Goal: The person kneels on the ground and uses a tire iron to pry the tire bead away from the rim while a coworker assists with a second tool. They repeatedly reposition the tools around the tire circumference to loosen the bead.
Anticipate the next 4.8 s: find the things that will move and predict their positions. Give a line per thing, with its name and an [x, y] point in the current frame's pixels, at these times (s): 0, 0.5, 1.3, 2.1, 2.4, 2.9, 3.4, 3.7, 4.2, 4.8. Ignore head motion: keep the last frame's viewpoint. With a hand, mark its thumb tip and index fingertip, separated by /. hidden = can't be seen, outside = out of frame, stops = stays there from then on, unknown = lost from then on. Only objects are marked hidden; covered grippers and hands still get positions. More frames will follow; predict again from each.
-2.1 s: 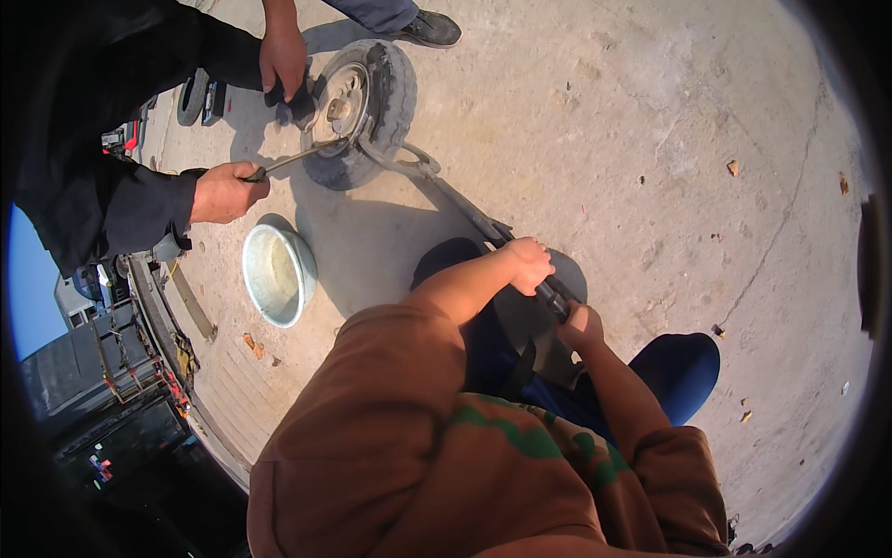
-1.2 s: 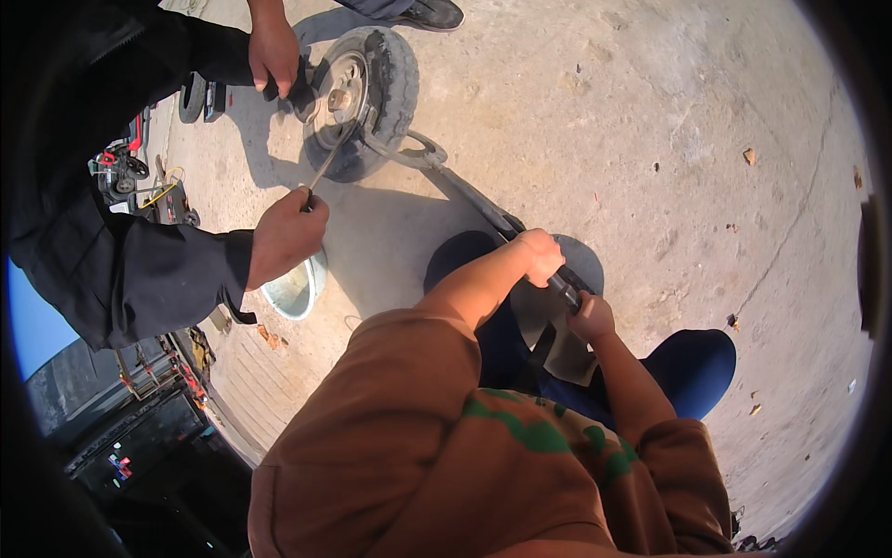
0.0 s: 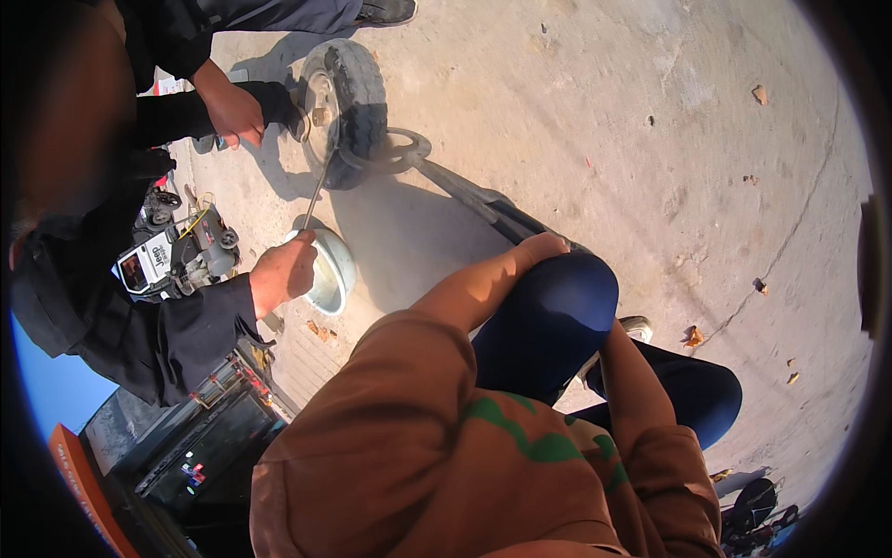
long-handled metal bead breaker tongs: [464, 191] [468, 189] [464, 186] [468, 172] [470, 168] [469, 173] [474, 169] stops
left hand: [563, 259]/[559, 258] [588, 244]/[591, 237] [579, 247]/[578, 243] unknown

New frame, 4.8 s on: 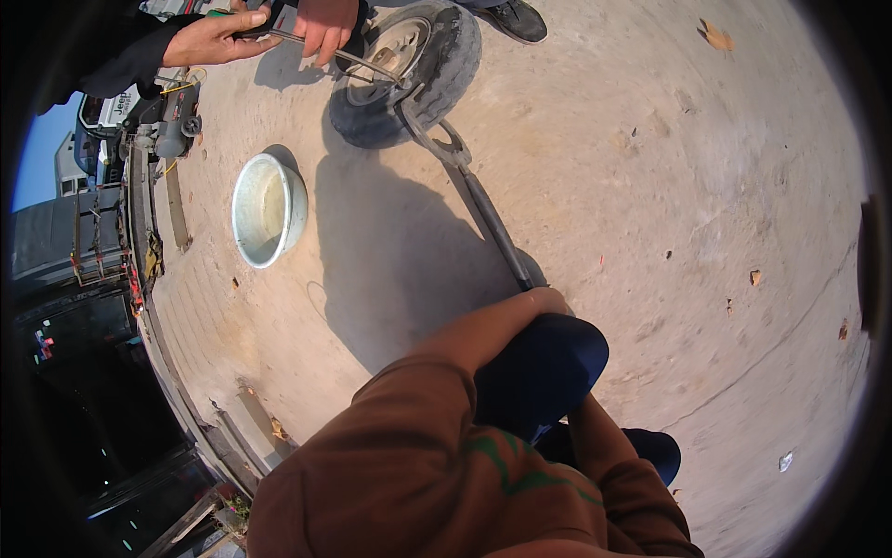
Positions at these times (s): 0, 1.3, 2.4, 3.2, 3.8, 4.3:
long-handled metal bead breaker tongs: [479, 199] [485, 199] [492, 193] [482, 206] [466, 227] [469, 207]
tire iron with green and black handle: [323, 49] [323, 49] [323, 49] [499, 107] [480, 84] [489, 108]
left hand: [558, 325]/[556, 323] [519, 279]/[523, 271] [543, 267]/[543, 254] [445, 180]/[453, 178] [437, 163]/[425, 155] [447, 120]/[470, 131]

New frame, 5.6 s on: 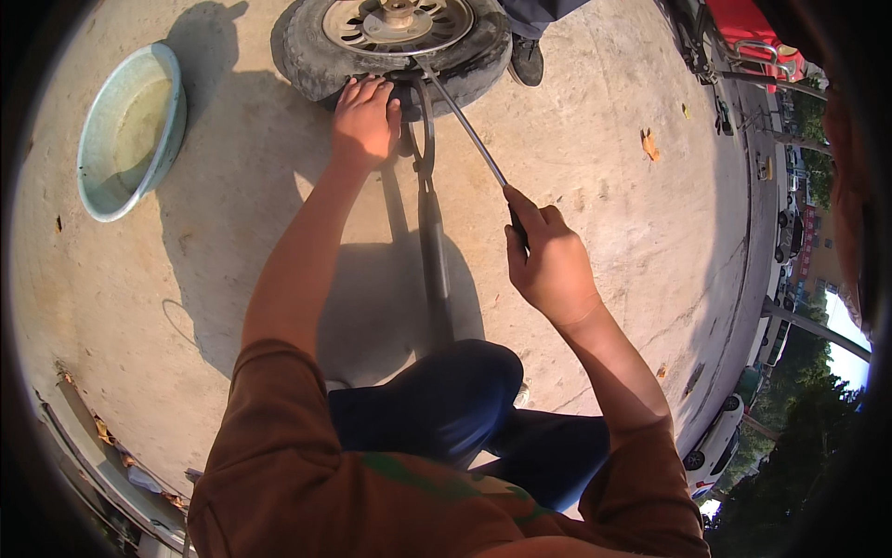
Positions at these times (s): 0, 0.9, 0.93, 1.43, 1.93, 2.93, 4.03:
tire iron with green and black handle: [477, 142] [506, 129] [500, 129] [510, 123] [497, 144] [514, 146] [549, 44]
left hand: [394, 99]/[389, 78] [537, 136]/[503, 150] [533, 143]/[499, 155] [542, 123]/[494, 128] [518, 155]/[494, 155] [532, 154]/[495, 142] [574, 66]/[534, 67]
right hand: [513, 233]/[512, 191] [557, 221]/[542, 165] [546, 228]/[536, 173] [544, 168]/[542, 154] [521, 221]/[522, 189] [536, 214]/[536, 176] [582, 29]/[577, 22]

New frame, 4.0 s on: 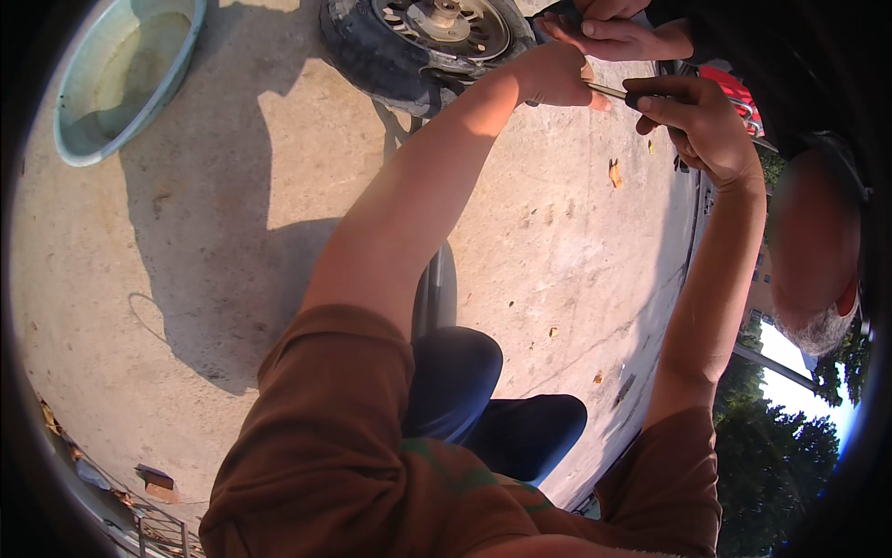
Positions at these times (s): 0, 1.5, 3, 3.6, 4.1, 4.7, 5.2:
long-handled metal bead breaker tongs: [435, 248] [435, 248] [409, 233] [385, 207] [360, 211] [377, 205] [375, 204]
tire iron with green and black handle: [578, 82] [553, 120] [484, 223] stops
left hand: [606, 114]/[569, 103] [578, 144]/[542, 117] [391, 217]/[374, 233] [395, 73]/[420, 50] [406, 74]/[421, 49] [406, 78]/[428, 63] [403, 87]/[411, 63]
right hand: [641, 100]/[631, 87] [615, 158]/[602, 135] [431, 375]/[427, 359] [402, 385]/[394, 382] [400, 386]/[393, 382] [396, 362]/[394, 355] [389, 368]/[387, 362]

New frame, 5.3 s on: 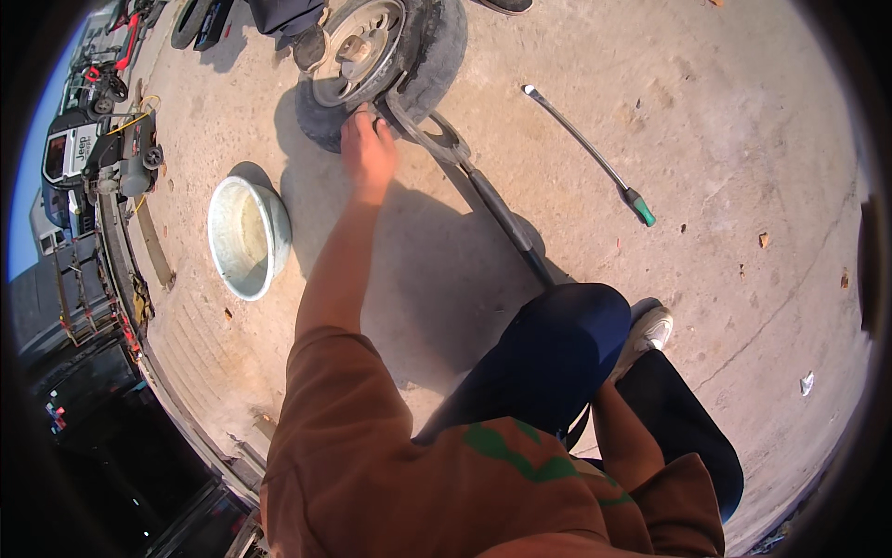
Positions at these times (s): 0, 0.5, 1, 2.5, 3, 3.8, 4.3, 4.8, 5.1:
long-handled metal bead breaker tongs: [492, 198] [484, 216] [475, 221] [481, 193] [487, 198] [477, 215] [474, 213] [468, 214] [466, 211]
left hand: [382, 120]/[369, 105] [364, 108]/[355, 110] [358, 112]/[354, 109] [396, 121]/[374, 116] [528, 210]/[524, 230] [516, 236]/[507, 242] [514, 231]/[502, 241] [509, 223]/[503, 246] [503, 234]/[498, 243]
right hand: [575, 347]/[575, 341] [572, 354]/[571, 349] [571, 354]/[570, 348] [572, 334]/[572, 327] [575, 327]/[575, 320] [570, 339]/[569, 332] stops

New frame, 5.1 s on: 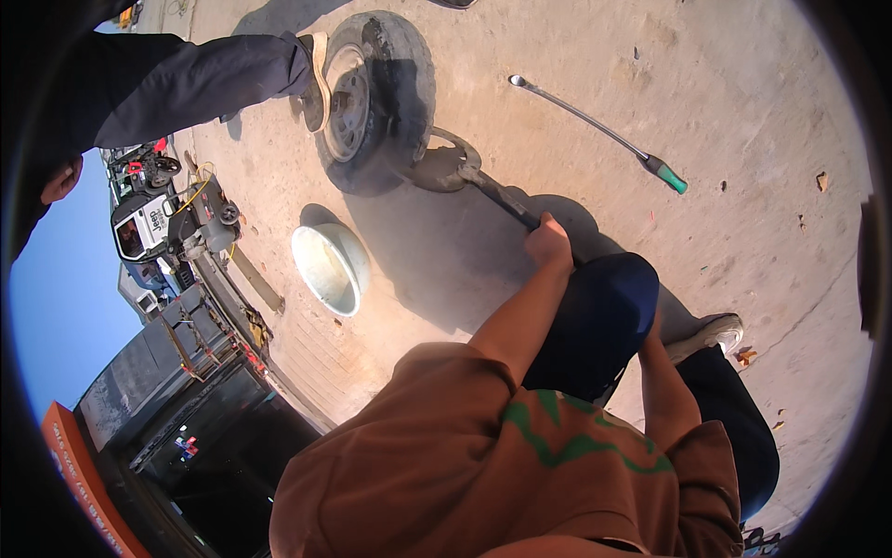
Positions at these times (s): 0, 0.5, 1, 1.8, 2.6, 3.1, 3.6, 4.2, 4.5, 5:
long-handled metal bead breaker tongs: [507, 202] [504, 201] [519, 193] [540, 175] [549, 200] [520, 223] [525, 227] [555, 187] [555, 181] [540, 168]
left hand: [545, 218]/[544, 226] [542, 215]/[545, 222] [543, 203]/[549, 213] [565, 186]/[563, 199] [523, 187]/[556, 203] [503, 192]/[531, 189] [520, 197]/[532, 198] [421, 221]/[429, 221] [440, 211]/[449, 216] [411, 141]/[446, 146]
right hand: [633, 301]/[631, 295] [631, 300]/[632, 294] [638, 291]/[636, 286] [633, 301]/[646, 299] [647, 344]/[662, 340] [664, 367]/[680, 377] [678, 354]/[699, 362] [706, 295]/[722, 291] [716, 266]/[728, 261] [736, 272]/[751, 264]

